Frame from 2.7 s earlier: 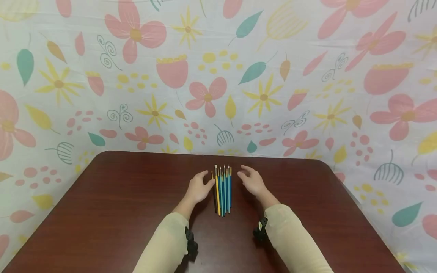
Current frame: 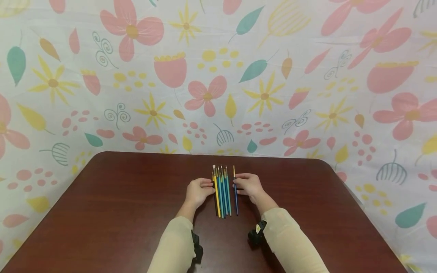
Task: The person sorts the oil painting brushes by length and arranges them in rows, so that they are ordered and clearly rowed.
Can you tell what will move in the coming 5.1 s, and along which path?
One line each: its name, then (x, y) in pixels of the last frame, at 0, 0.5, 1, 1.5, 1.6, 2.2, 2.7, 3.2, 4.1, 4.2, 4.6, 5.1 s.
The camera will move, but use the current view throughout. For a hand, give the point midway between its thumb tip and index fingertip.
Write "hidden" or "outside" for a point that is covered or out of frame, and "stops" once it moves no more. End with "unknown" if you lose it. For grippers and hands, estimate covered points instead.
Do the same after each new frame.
short dark blue paintbrush: (236, 191) (243, 189) (250, 187) (259, 182) (260, 180) (265, 177) stops
right hand: (242, 177) (250, 176) (258, 174) (267, 170) (268, 168) (272, 165) (272, 165) (271, 165) (271, 166) (271, 166) (274, 164) (276, 164)

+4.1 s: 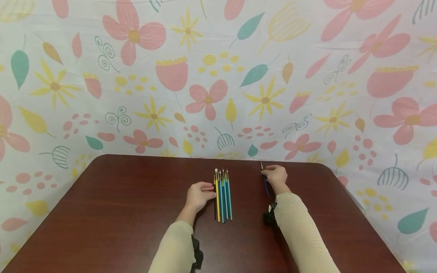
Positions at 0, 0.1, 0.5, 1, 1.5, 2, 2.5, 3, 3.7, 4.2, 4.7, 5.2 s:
right hand: (271, 169) (271, 170) (275, 168) (277, 168) (270, 170) (263, 171) (255, 173) (246, 176) (240, 175) (236, 177) stops

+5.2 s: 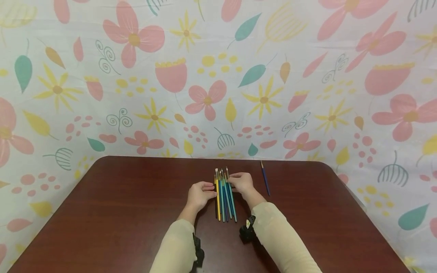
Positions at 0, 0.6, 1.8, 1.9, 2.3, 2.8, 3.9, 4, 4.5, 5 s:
long mint green paintbrush: (231, 195) (237, 196) (254, 200) (256, 200) (262, 203) (272, 209) (278, 220) (279, 220) (278, 222) (279, 227)
right hand: (235, 178) (241, 177) (258, 178) (260, 179) (265, 180) (275, 184) (280, 190) (281, 190) (281, 192) (279, 198)

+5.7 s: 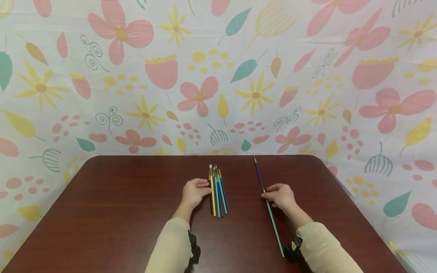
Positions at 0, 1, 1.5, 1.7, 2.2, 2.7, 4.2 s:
right hand: (271, 193) (273, 189) (270, 180) (266, 178) (257, 177) (248, 176) (232, 173)

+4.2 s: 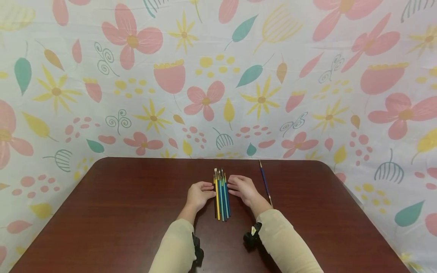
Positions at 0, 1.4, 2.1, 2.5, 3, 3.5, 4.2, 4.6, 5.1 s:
short dark blue paintbrush: (227, 193) (229, 195) (229, 194) (230, 195) (233, 195) (236, 192) (246, 191) (252, 192) (257, 187)
right hand: (237, 176) (231, 181) (234, 178) (234, 177) (237, 178) (241, 175) (251, 174) (258, 174) (265, 173)

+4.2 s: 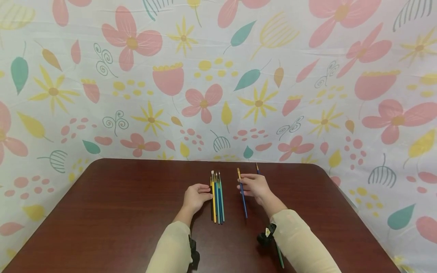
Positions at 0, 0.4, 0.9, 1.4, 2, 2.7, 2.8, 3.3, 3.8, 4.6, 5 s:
short dark blue paintbrush: (242, 193) (248, 194) (253, 190) (263, 186) (266, 181) (266, 177) (266, 177) (264, 178) stops
right hand: (248, 177) (254, 177) (262, 175) (268, 171) (274, 170) stops

